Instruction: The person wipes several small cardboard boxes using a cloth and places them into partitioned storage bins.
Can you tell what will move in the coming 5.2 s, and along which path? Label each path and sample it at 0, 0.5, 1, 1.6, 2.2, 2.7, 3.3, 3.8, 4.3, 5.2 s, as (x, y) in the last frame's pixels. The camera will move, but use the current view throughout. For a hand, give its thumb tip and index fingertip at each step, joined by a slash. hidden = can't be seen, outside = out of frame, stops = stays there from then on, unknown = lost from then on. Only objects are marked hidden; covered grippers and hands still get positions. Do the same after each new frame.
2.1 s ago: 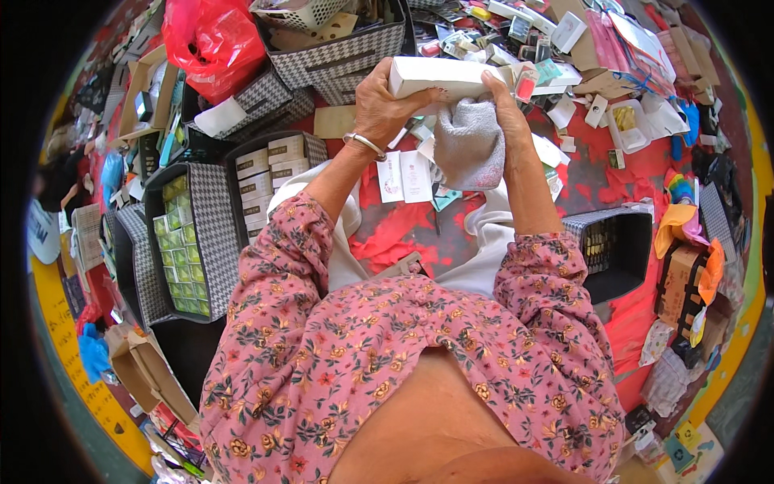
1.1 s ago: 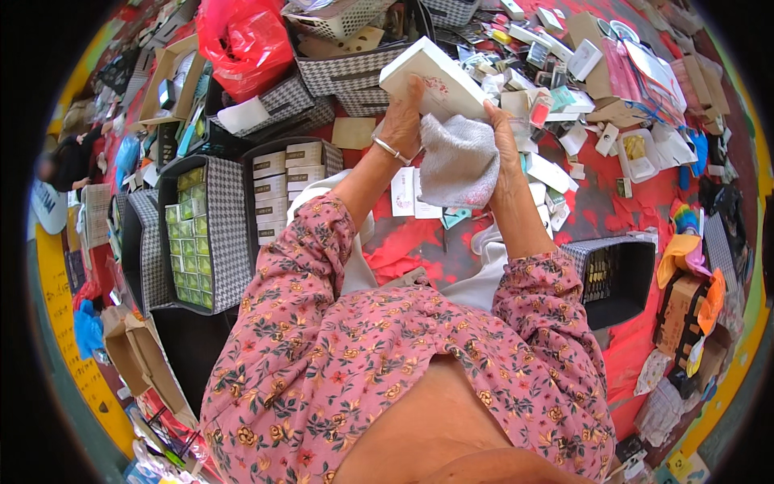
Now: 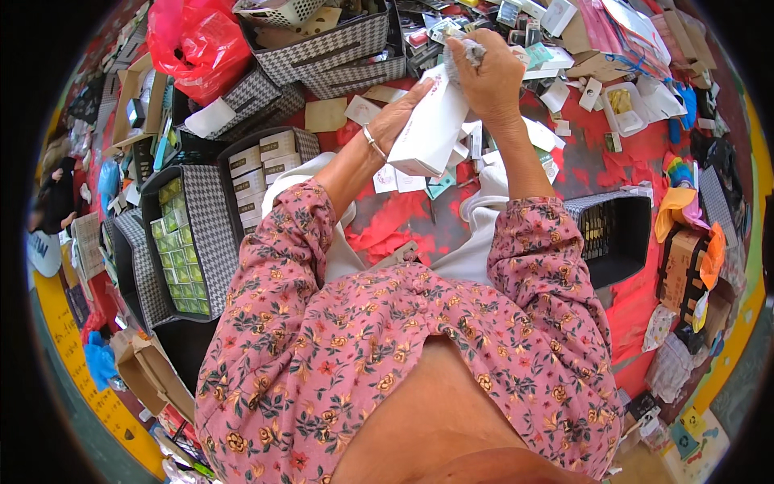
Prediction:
white box with pink floral print: (429, 123) (423, 132) (429, 107) (429, 99) (450, 69) (438, 77) (420, 83) (437, 86) (401, 63) (406, 57)
grey cloth: (466, 54) (457, 69) (517, 80) (506, 110) (483, 119) (475, 121) (471, 134) (512, 68) (450, 99) (418, 94)
left hand: (426, 80)/(450, 92) (421, 87)/(446, 98) (449, 101)/(441, 79) (444, 105)/(425, 64) (385, 63)/(433, 81) (390, 61)/(431, 76) (376, 70)/(438, 89) (404, 75)/(446, 100) (365, 53)/(423, 69) (377, 47)/(425, 60)
right hand: (447, 44)/(463, 42) (440, 70)/(452, 71) (548, 40)/(541, 48) (500, 61)/(504, 72) (506, 52)/(493, 49) (492, 65)/(487, 46) (468, 72)/(460, 59) (539, 39)/(530, 47) (451, 91)/(444, 78) (407, 94)/(410, 88)

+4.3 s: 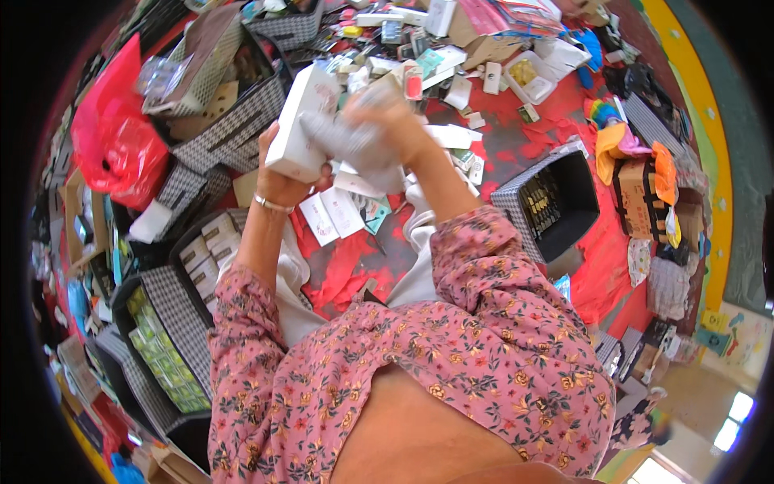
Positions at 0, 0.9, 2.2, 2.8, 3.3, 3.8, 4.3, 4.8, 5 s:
white box with pink floral print: (301, 123) (306, 115) (331, 120) (343, 127) (334, 128) (350, 162) (352, 154) (330, 127) (348, 148)
grey cloth: (353, 143) (324, 148) (368, 143) (394, 139) (388, 128) (337, 104) (365, 90) (402, 92) (356, 85)
left hand: (268, 124)/(323, 122) (277, 114)/(324, 111) (319, 119)/(319, 111) (308, 127)/(345, 119) (297, 124)/(349, 116) (322, 135)/(364, 142) (327, 136)/(365, 143) (298, 122)/(346, 118) (326, 130)/(364, 133)
right hand: (352, 136)/(343, 125) (313, 152)/(315, 145) (362, 117)/(361, 116) (363, 96)/(366, 103) (371, 89)/(380, 89) (334, 113)/(340, 103) (345, 98)/(353, 92) (414, 55)/(414, 53) (346, 91)/(351, 79)

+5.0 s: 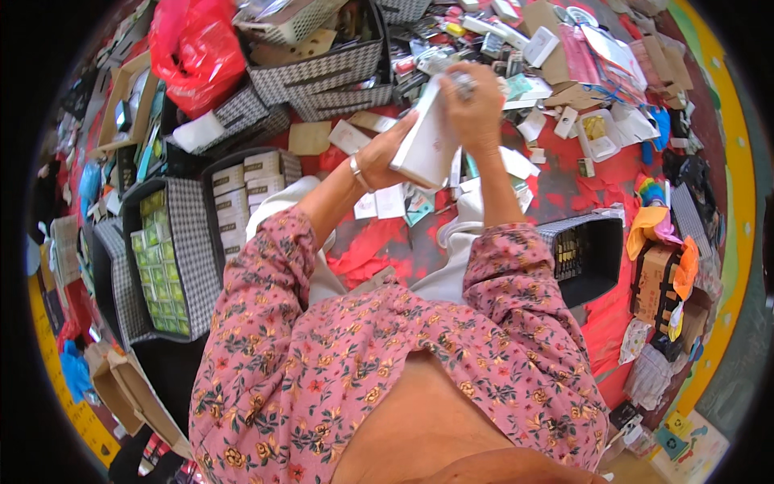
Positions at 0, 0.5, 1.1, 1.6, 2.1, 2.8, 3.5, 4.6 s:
white box with pink floral print: (427, 136) (430, 133) (417, 105) (420, 113) (431, 135) (434, 98) (416, 110) (393, 71)
grey cloth: (457, 80) (466, 82) (482, 95) (459, 112) (483, 153) (486, 142) (428, 109) (489, 133)
left hand: (412, 111)/(445, 127) (422, 116)/(438, 128) (389, 91)/(432, 104) (419, 106)/(416, 97) (413, 116)/(433, 130) (419, 121)/(408, 92) (415, 128)/(405, 106) (355, 81)/(366, 78)
right hand: (447, 82)/(454, 73) (463, 83)/(466, 78) (484, 78)/(491, 61) (458, 88)/(460, 80) (472, 105)/(468, 77) (472, 104)/(476, 77) (419, 94)/(420, 87) (505, 87)/(495, 92)

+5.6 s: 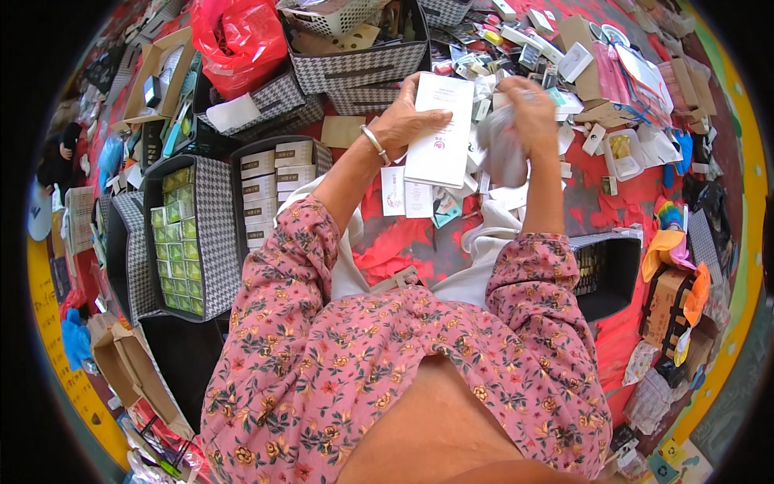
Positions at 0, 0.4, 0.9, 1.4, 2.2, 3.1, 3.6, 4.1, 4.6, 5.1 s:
white box with pink floral print: (440, 129) (439, 120) (416, 107) (421, 87) (418, 91) (443, 138) (433, 119) (433, 94) (437, 95) (492, 129)
grey cloth: (503, 143) (531, 117) (456, 132) (449, 165) (463, 124) (488, 94) (499, 117) (490, 156) (480, 170) (532, 181)
left hand: (453, 120)/(435, 78) (433, 101)/(431, 83) (403, 82)/(432, 85) (385, 68)/(393, 62) (392, 65)/(416, 63) (427, 99)/(464, 108) (425, 96)/(459, 97) (417, 71)/(438, 65) (414, 75)/(433, 78) (369, 75)/(369, 70)
right hand: (506, 81)/(503, 84) (548, 79)/(549, 83) (448, 94)/(442, 98) (436, 108)/(454, 97) (465, 98)/(469, 96) (483, 101)/(488, 98) (501, 87)/(504, 94) (512, 83)/(493, 98) (466, 120)/(465, 118) (511, 149)/(513, 150)

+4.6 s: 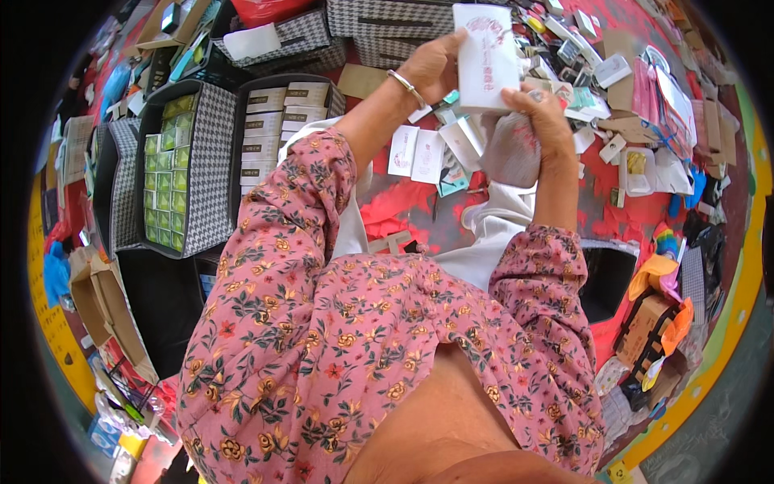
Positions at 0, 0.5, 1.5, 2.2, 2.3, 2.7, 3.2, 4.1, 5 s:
white box with pink floral print: (486, 58) (529, 109) (423, 150) stops
grey cloth: (512, 148) (556, 173) hidden (497, 116) (495, 122) (482, 107) (431, 154) (404, 217) (462, 178)
left hand: (465, 31)/(482, 41) (410, 23)/(411, 18) (516, 114)/(515, 109) (506, 92)/(488, 67) (515, 99)/(494, 78) (474, 83)/(480, 70) (432, 119)/(443, 112) (400, 171)/(415, 158) (476, 155)/(479, 155)
right hand: (511, 92)/(507, 90) (543, 135)/(543, 136) (437, 169)/(447, 166) (513, 82)/(499, 95) (521, 80)/(495, 88) (597, 187)/(585, 181) unknown

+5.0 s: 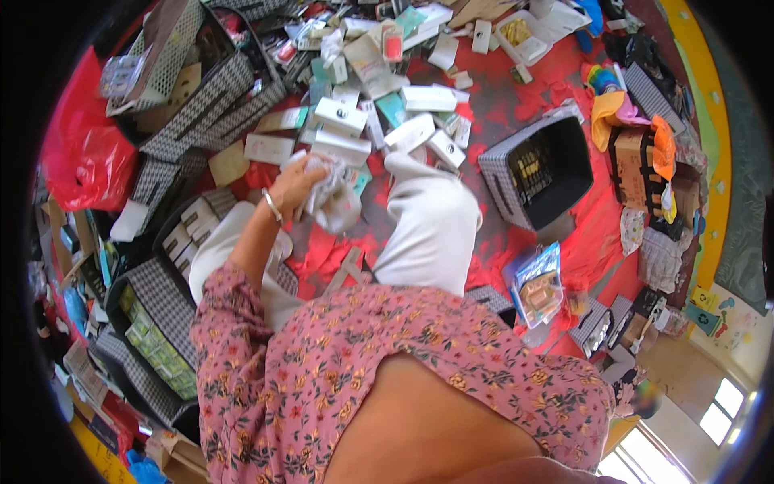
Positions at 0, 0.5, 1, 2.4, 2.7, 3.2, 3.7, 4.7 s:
grey cloth: (331, 197) (339, 205) (331, 214) stops
flat beige package: (366, 60) (366, 60) (366, 60) (366, 60) (362, 67) (293, 77) (314, 73) (314, 73)
beige printed card packet: hidden hidden hidden hidden (377, 41) (377, 41) (376, 48) (352, 70)
left hand: (326, 172)/(332, 166) (338, 183)/(345, 177) (332, 195)/(337, 190) stops

